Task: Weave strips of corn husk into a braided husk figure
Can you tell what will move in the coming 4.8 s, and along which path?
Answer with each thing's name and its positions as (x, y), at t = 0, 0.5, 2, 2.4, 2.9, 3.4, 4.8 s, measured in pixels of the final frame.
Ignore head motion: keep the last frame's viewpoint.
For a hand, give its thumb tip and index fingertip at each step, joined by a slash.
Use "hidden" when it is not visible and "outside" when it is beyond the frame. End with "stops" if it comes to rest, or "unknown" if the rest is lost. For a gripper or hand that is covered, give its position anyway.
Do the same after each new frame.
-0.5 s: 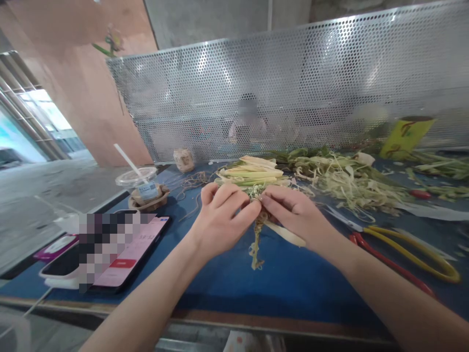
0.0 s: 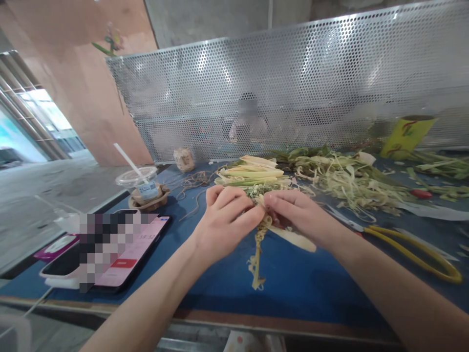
braided corn husk figure: (262, 227) (271, 225) (270, 224) (264, 217) (260, 208) (256, 210) (256, 202)
left hand: (256, 211)/(260, 215) (260, 215)/(263, 220) (263, 218)/(261, 231) (267, 219)/(254, 219) (261, 210)/(243, 187) (250, 206)/(250, 188) (246, 200)/(245, 201)
right hand: (259, 202)/(278, 221) (261, 197)/(286, 212) (273, 197)/(292, 219) (264, 202)/(280, 220) (261, 207)/(276, 218) (261, 211)/(267, 221) (267, 198)/(268, 202)

